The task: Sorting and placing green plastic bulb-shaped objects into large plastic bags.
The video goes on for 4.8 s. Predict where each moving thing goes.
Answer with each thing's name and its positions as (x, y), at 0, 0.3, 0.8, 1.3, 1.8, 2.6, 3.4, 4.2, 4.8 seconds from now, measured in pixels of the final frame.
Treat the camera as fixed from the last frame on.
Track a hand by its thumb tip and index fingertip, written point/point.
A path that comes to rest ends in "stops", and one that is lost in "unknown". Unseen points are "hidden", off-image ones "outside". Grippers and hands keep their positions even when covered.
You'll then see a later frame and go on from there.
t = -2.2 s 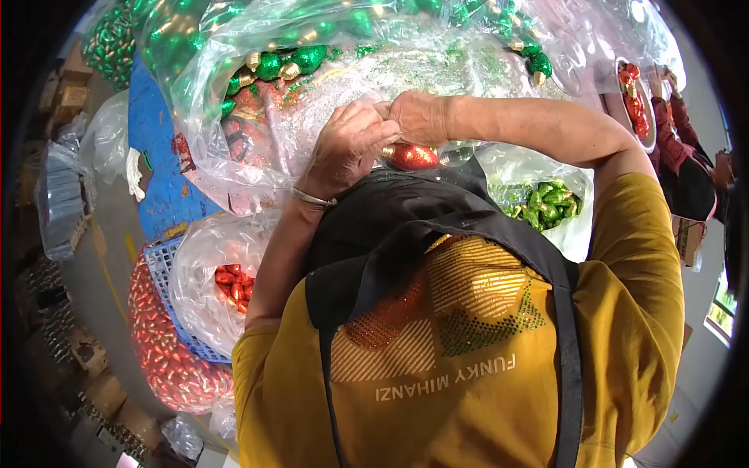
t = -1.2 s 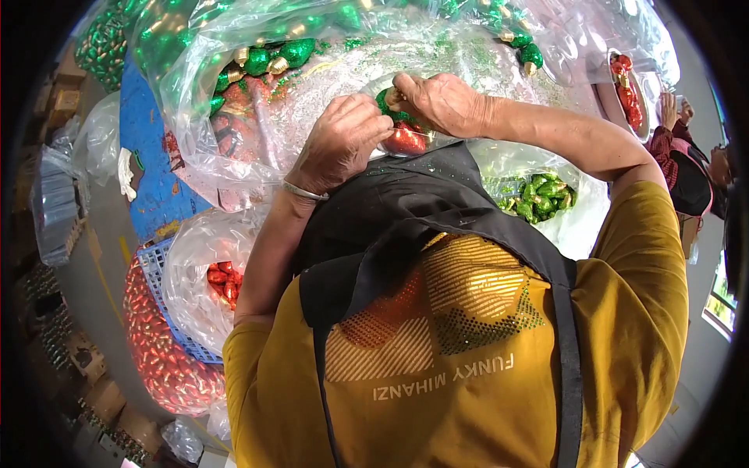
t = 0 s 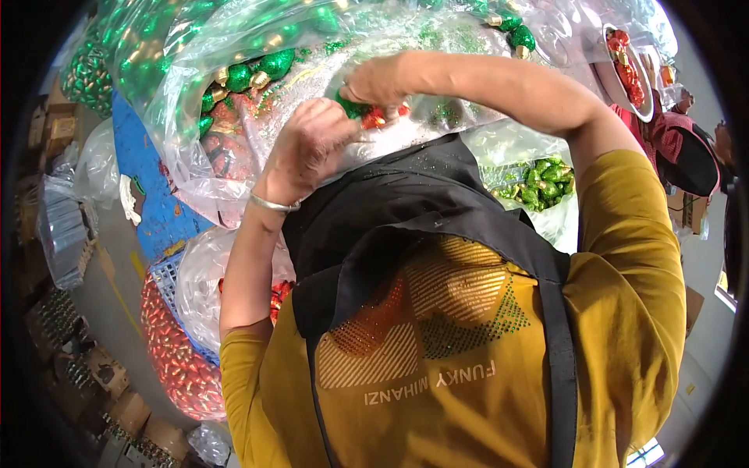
plastic bag of lime-green bulbs: (532, 181) (532, 181) (532, 181) (535, 177) (542, 181) (571, 202) (597, 202) (573, 189) (591, 188)
dark green glitter bulb: (351, 103) (302, 122) stops
left hand: (342, 136)/(350, 131) (291, 161)/(297, 150) (291, 111)/(297, 92) (320, 125)/(320, 98) (262, 114)/(263, 89) (356, 116)/(363, 95) (460, 178)/(482, 180) (477, 205)/(489, 193) (541, 237)/(551, 237)
right hand: (387, 116)/(360, 99) (413, 98)/(407, 77) (509, 190)/(506, 194) (520, 185)/(527, 179) (489, 180)/(501, 178) (609, 204)/(606, 188) (526, 237)/(509, 220) (596, 159)/(578, 158) (614, 158)/(606, 157)

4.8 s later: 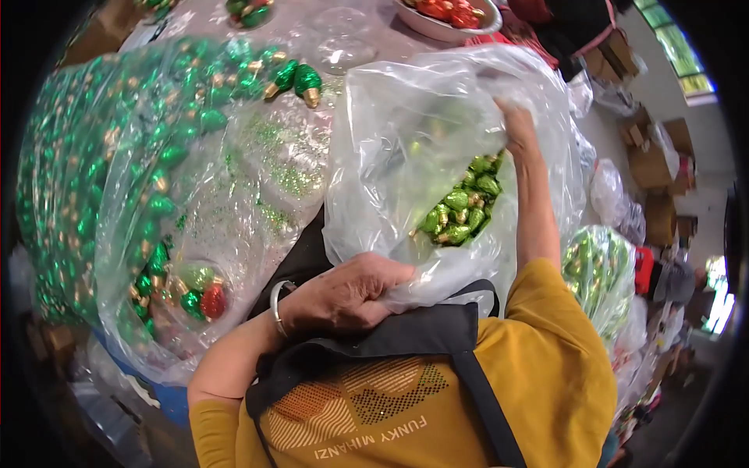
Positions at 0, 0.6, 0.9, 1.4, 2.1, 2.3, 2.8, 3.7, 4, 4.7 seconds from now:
plastic bag of lime-green bulbs: (451, 181) (453, 179) (474, 188) (486, 204) (463, 190) (454, 187) (442, 180) (408, 201) stops
lime-green glitter bulb: hidden hidden hidden hidden hidden hidden hidden (448, 192) (345, 248) (357, 117)
left hand: (388, 304)/(406, 292) (382, 225)/(394, 223) (435, 231)/(443, 226) (447, 297)/(453, 283) (395, 230)/(386, 205) (399, 204)/(388, 187) (365, 224)/(368, 220) (258, 381)/(264, 376) (280, 398)/(278, 397) (299, 393)/(297, 391)
right hand: (493, 100)/(486, 104) (447, 271)/(427, 221) (502, 221)/(500, 211) (470, 274)/(466, 261) (477, 245)/(478, 248) (468, 256)/(475, 239) (428, 102)/(423, 107) (439, 181)/(433, 173) (337, 250)/(338, 244) (332, 98)/(347, 88)

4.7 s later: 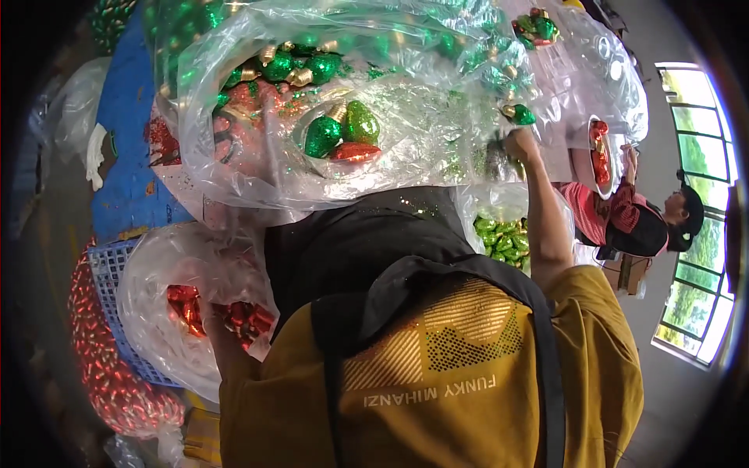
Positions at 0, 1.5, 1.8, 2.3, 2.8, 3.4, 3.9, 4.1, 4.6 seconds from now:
red glitter bulb: hidden (123, 278) (346, 109) (358, 102) (354, 128) (365, 98) (376, 99) (376, 94) (365, 101)
dark green glitter bulb: (520, 115) (472, 127) (442, 97) (432, 105) (431, 105) (421, 105) (417, 52) (396, 64) (392, 107)
lime-green glitter bulb: (499, 156) (485, 166) (437, 154) (445, 139) (458, 137) (464, 125) (450, 105) (441, 76) hidden
left hand: (232, 308)/(228, 303) (139, 285)/(120, 270) (326, 139)/(337, 82) (340, 103)/(358, 78) (331, 137)/(343, 116) (349, 98)/(351, 97) (357, 99)/(357, 88) (355, 93)/(363, 82) (341, 104)/(353, 99)
right hand: (500, 131)/(509, 134) (459, 141)/(471, 116) (430, 117)/(417, 87) (427, 123)/(402, 91) (439, 117)/(397, 86) (440, 114)/(386, 83) (413, 70)/(411, 22) (404, 80)/(393, 30) (409, 104)/(378, 91)

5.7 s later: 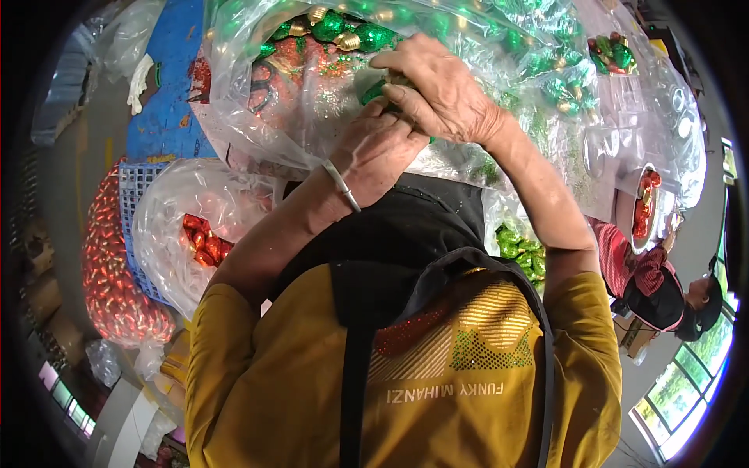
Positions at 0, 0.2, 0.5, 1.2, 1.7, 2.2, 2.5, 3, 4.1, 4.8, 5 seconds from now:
red glitter bulb: hidden hidden hidden hidden (404, 76) (414, 84) (421, 89) (452, 93) (420, 93) stops
lime-green glitter bulb: (392, 91) (403, 94) (384, 94) (393, 75) (378, 105) stops
red glitter bulb: hidden hidden hidden hidden hidden hidden hidden hidden hidden (432, 76) (422, 105)
lime-green glitter bulb: hidden hidden hidden hidden hidden hidden hidden hidden (478, 198) (467, 129) (465, 134)
left hand: (418, 138)/(420, 127) (406, 142)/(413, 134) (405, 140)/(416, 135) (408, 136)/(414, 133) (405, 148)/(424, 130) (394, 112)/(393, 92) (393, 117)/(388, 93) (431, 115)/(412, 94) (243, 235)/(247, 230) (420, 97)/(437, 44) (413, 123)/(430, 84)
right hand: (399, 87)/(389, 70) (427, 99)/(412, 77) (421, 97)/(407, 78) (418, 105)/(411, 91) (408, 105)/(403, 91) (398, 102)/(383, 92) (553, 194)/(547, 198) (520, 223)/(529, 228) (468, 201)/(470, 192) (454, 138)/(455, 115) (452, 132)/(461, 119)

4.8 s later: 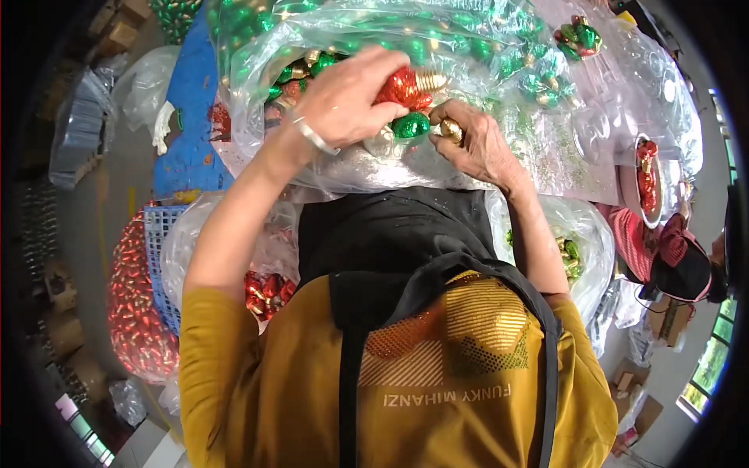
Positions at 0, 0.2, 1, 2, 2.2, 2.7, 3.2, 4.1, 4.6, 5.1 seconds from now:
clear plastic tub of bulbs: (398, 124) (398, 124) (398, 124) (415, 135) (422, 136) (428, 148) (429, 156) (443, 156) (438, 147) (440, 158)
red glitter bulb: (406, 88) (408, 118) (409, 134) (411, 132) (419, 139) (432, 156) (438, 158) (432, 150) (441, 156) (435, 161)
lime-green glitter bulb: (449, 130) (449, 135) (470, 135) (419, 95) (426, 103) (438, 124) (443, 129) (454, 138) (457, 127) (465, 124)
left hand: (400, 106)/(405, 62) (404, 134)/(413, 100) (394, 159)/(408, 129) (395, 159)/(413, 129) (407, 159)/(425, 127) (416, 177)/(435, 152) (419, 174)/(432, 147) (435, 191)/(443, 153) (431, 198)/(441, 163) (421, 186)/(434, 156)
right hand: (440, 140)/(437, 121) (437, 135)/(442, 122) (439, 121)/(445, 121) (389, 75)/(404, 58) (392, 79)/(410, 65) (414, 90)/(424, 74) (436, 123)/(441, 113) (440, 126)/(454, 116) (442, 105)/(459, 100) (364, 78)/(346, 53)

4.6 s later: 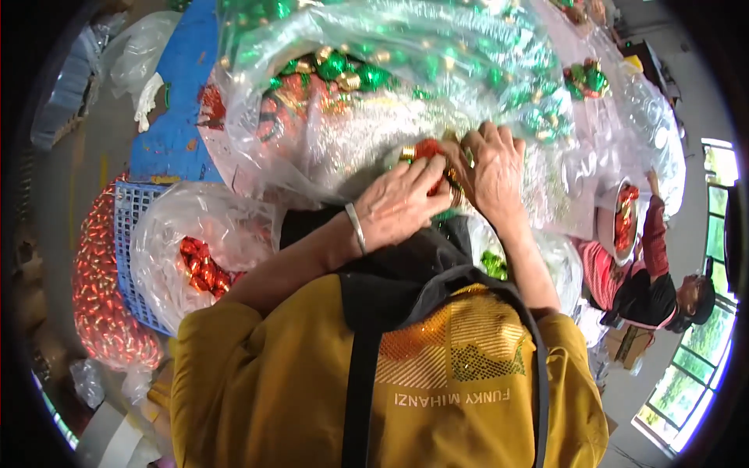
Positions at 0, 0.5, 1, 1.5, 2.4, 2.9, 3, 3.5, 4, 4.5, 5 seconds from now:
clear plastic tub of bulbs: (435, 170) (438, 179) (437, 173) (433, 178) (456, 173) (445, 157) (455, 159) (608, 103) (573, 78) (578, 39) (578, 39)
dark green glitter bulb: hidden (365, 67) (424, 140) (416, 137) (447, 127) (394, 115) (403, 121) (610, 80) (610, 80) (610, 80) hidden
left hand: (425, 223)/(442, 192) (417, 211)/(436, 184) (413, 204)/(429, 184) (413, 206)/(420, 195) (445, 177)/(461, 147) (443, 171)/(452, 139) (455, 176)/(464, 145) (401, 146)/(395, 132) (394, 194)/(395, 142) (401, 191)/(401, 137) (387, 175)/(387, 150)
right hand: (454, 134)/(471, 132) (372, 85)/(358, 55) (450, 173)/(424, 134) (442, 159)/(426, 134) (471, 180)/(475, 173) (444, 202)/(448, 189) (451, 198)/(455, 186) (609, 113)/(619, 107) (581, 77)/(583, 73) (601, 86)/(620, 88) (583, 180)/(585, 185)

